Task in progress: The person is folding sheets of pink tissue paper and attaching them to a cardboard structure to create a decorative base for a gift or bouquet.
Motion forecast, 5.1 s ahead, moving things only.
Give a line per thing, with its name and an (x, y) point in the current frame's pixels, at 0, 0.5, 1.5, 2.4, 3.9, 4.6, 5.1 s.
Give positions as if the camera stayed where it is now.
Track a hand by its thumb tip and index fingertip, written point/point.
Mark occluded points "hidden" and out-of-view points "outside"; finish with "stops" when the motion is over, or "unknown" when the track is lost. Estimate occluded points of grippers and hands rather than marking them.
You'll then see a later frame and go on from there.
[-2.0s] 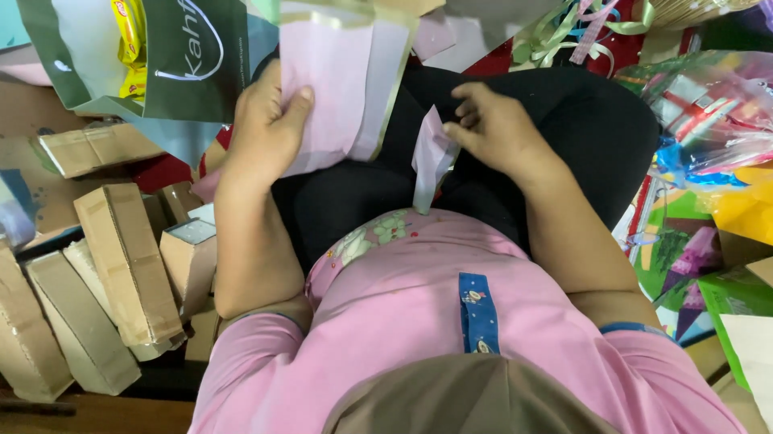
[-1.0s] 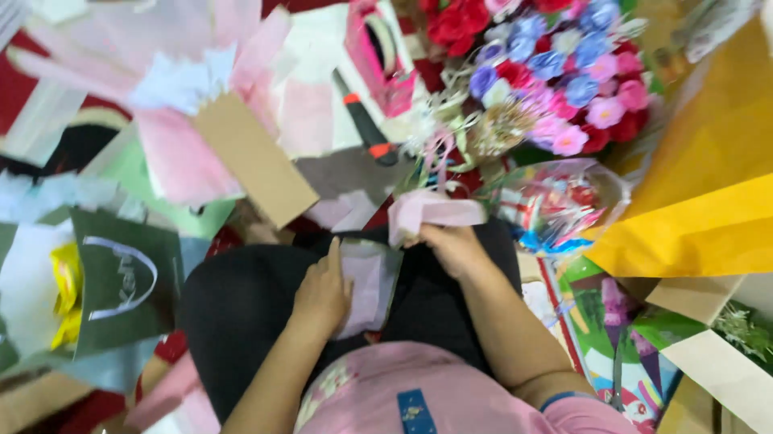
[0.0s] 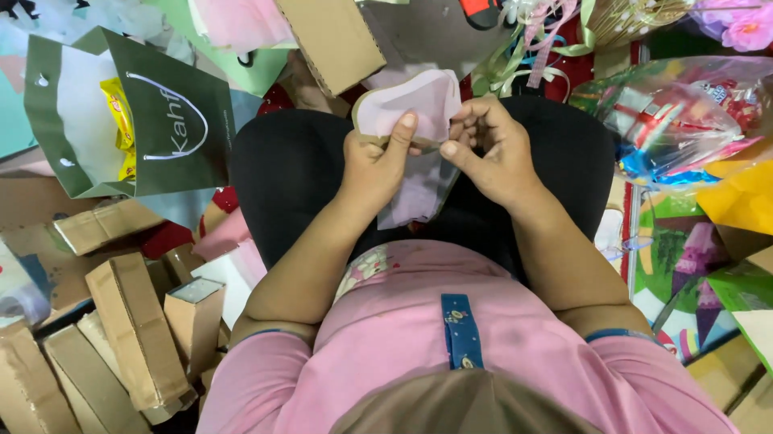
bunch of pink gold-edged paper sheets: (417, 193) (417, 193) (417, 193) (417, 193) (260, 120) (279, 102) (348, 198)
pink paper sheet with wavy gold edge: (408, 108) (438, 132) (442, 122) (495, 105) outside (268, 82) hidden
left hand: (415, 112)/(419, 135) (384, 107)/(390, 123) (406, 118)/(407, 120) (422, 137)/(403, 126) (255, 139)/(252, 123) (246, 101)/(276, 85) (349, 182)/(358, 170)
right hand: (442, 144)/(456, 115) (493, 106)/(498, 106) (459, 134)/(483, 73) (524, 82)/(559, 58) (387, 30)/outside (330, 127)/(300, 123) (377, 193)/(373, 164)

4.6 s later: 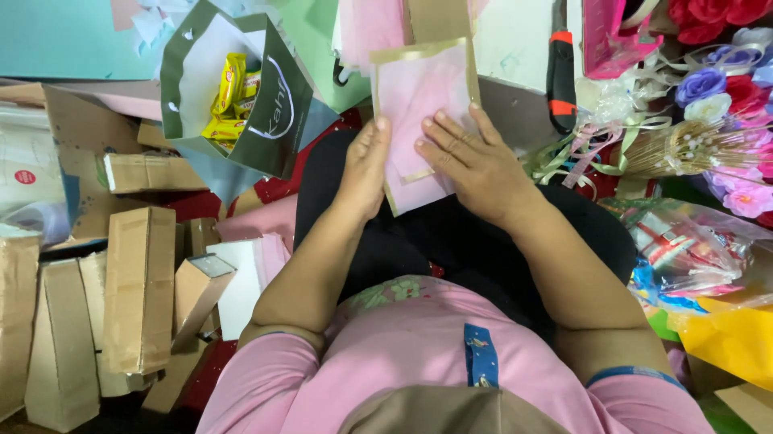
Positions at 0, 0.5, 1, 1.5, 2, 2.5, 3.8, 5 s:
cardboard bouquet base with pink and blue tissue: (437, 22) (437, 22) (437, 22) (437, 22) (437, 22) (448, 28) (583, 5) (595, 18)
bunch of pink gold-edged paper sheets: (423, 124) (451, 222) (489, 238) (504, 242) (479, 250) (443, 221) outside outside
left hand: (384, 113)/(403, 109) (422, 209)/(429, 202) (469, 225)/(479, 186) (475, 235)/(479, 187) (451, 233)/(471, 187) (419, 211)/(423, 206) outside outside
right hand: (440, 158)/(418, 145) (491, 222)/(495, 198) outside outside (542, 86)/(543, 73) (465, 85)/(467, 84) (604, 89)/(578, 64) (622, 130)/(601, 95)

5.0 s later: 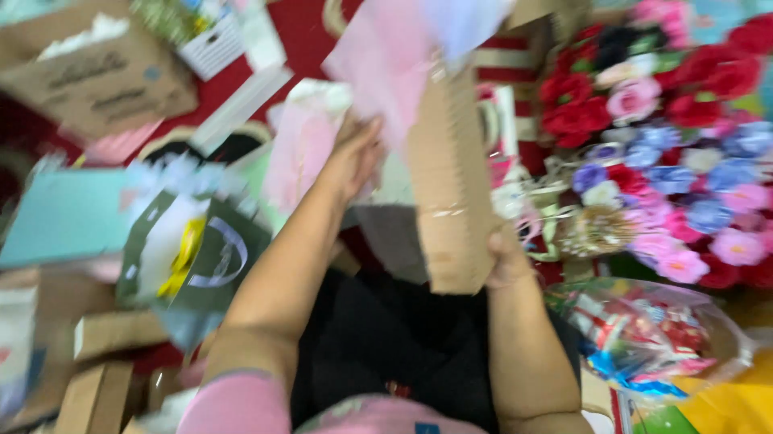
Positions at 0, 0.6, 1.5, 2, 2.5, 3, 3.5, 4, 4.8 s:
cardboard bouquet base with pink and blue tissue: (447, 157) (446, 156) (492, 158) (475, 152) (453, 141) (446, 132) (434, 141) (389, 233) (430, 282)
bunch of pink gold-edged paper sheets: (302, 151) (302, 151) (332, 131) (323, 140) (319, 145) (314, 138) (309, 188) stops
left hand: (378, 121)/(355, 110) (357, 126)/(348, 120) (299, 111)/(285, 95) (313, 115)/(292, 91) (362, 142)/(334, 117) (331, 128)/(316, 102) (359, 139)/(346, 97) (387, 219)/(345, 163) (395, 243)/(394, 212)
right hand: (487, 234)/(469, 208) (488, 229)/(468, 212) (522, 213)/(498, 180) (507, 214)/(488, 183) (488, 205)/(473, 177) (469, 205)/(466, 190) (447, 223)/(456, 186) (459, 260)/(459, 208) (507, 309)/(534, 246)

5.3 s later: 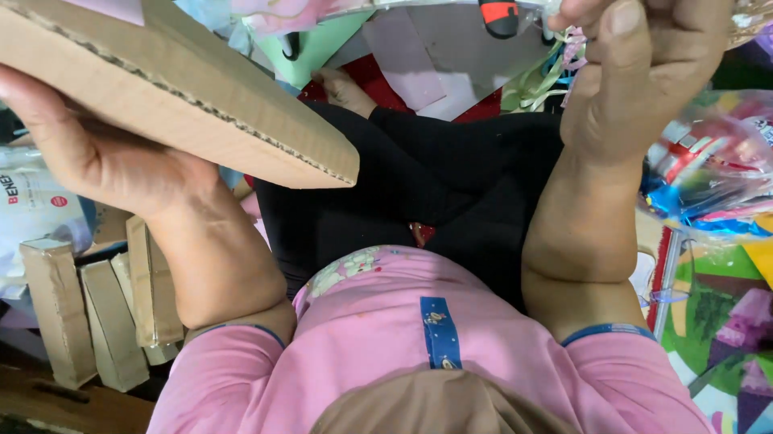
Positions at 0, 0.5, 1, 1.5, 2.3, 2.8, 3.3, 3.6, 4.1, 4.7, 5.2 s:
cardboard bouquet base with pink and blue tissue: (157, 90) (94, 142) (31, 179) (67, 197) (211, 135) (374, 114) (397, 137) (377, 147) (364, 158) (360, 148) (369, 144)
pale pink paper sheet: (405, 63) (405, 63) (363, 112) outside hidden hidden hidden hidden hidden hidden hidden
left hand: (6, 95)/(17, 8) outside outside outside (170, 135)/(116, 102) (342, 99)/(277, 17) (330, 101)/(282, 33) (313, 102)/(244, 47) (276, 110)/(231, 87) (228, 72)/(146, 73) (255, 60)/(243, 28)
right hand: (626, 11)/outside (370, 99)/(381, 90) (366, 108)/(352, 98) outside (320, 71)/(319, 12) (392, 102)/(408, 11) (424, 112)/(412, 19) (409, 117)/(393, 45) (403, 130)/(392, 50) (393, 123)/(395, 40) (399, 115)/(404, 32)

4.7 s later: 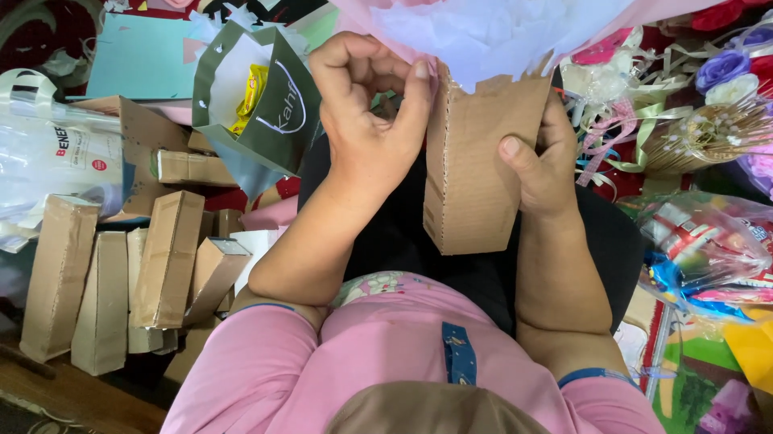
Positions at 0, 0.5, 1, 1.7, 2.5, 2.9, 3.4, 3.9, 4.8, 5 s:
cardboard bouquet base with pink and blue tissue: (483, 151) (487, 150) (491, 153) (485, 155) (478, 165) (457, 137) (476, 133) (472, 143) (469, 168) (457, 146)
left hand: (420, 68)/(373, 52) (446, 64)/(440, 42) (444, 73)/(450, 64) (439, 87)/(442, 85) (431, 122)/(429, 89) (473, 122)/(415, 44) (470, 143)/(459, 66) (490, 151)/(456, 69) (486, 138)/(470, 78) (462, 112)/(426, 50)
right hand: (507, 140)/(513, 83) (512, 135)/(520, 80) (516, 135)/(523, 81) (506, 135)/(516, 83) (502, 145)/(496, 93) (494, 120)/(569, 55) (520, 126)/(523, 107) (521, 131)/(531, 139) (549, 143)/(574, 130) (567, 129)/(580, 114)

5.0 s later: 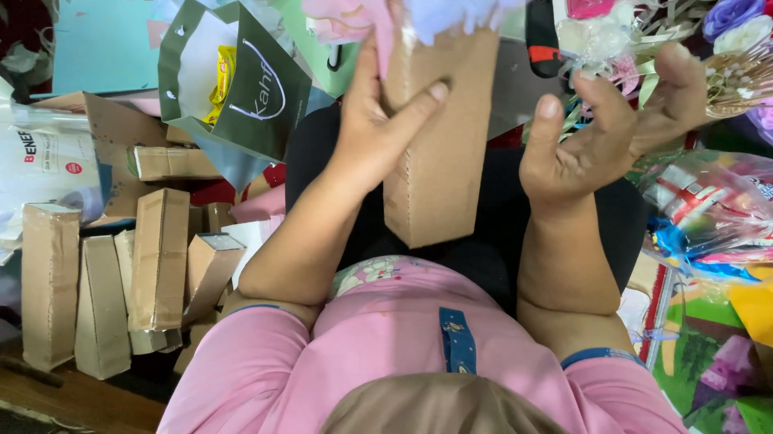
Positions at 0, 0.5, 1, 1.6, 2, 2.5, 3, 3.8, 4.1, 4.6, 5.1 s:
cardboard bouquet base with pink and blue tissue: (441, 127) (400, 91) (393, 97) (371, 84) (364, 89) (366, 95) (382, 103) (403, 114) (431, 124) (408, 110) (413, 122)
black and orange utility knife: (541, 34) (541, 34) outside hidden (351, 49) (334, 44) (339, 48) (378, 0) outside outside outside
left hand: (442, 88)/(397, 18) (345, 71)/(316, 16) (381, 88)/(355, 24) (382, 61)/outside (343, 51)/outside (349, 54)/outside (365, 57)/outside (416, 74)/outside (439, 103)/(389, 18) (397, 78)/(367, 17) (404, 92)/(390, 42)
right hand: (561, 100)/(575, 81) (514, 53)/(529, 25) (546, 34)/(545, 2) (551, 92)/(565, 25) (466, 130)/(468, 95) (447, 121)/(447, 91) (442, 125)/(446, 93) (464, 109)/(475, 73) (549, 75)/(576, 32) (534, 52)/outside (509, 31)/(528, 7)

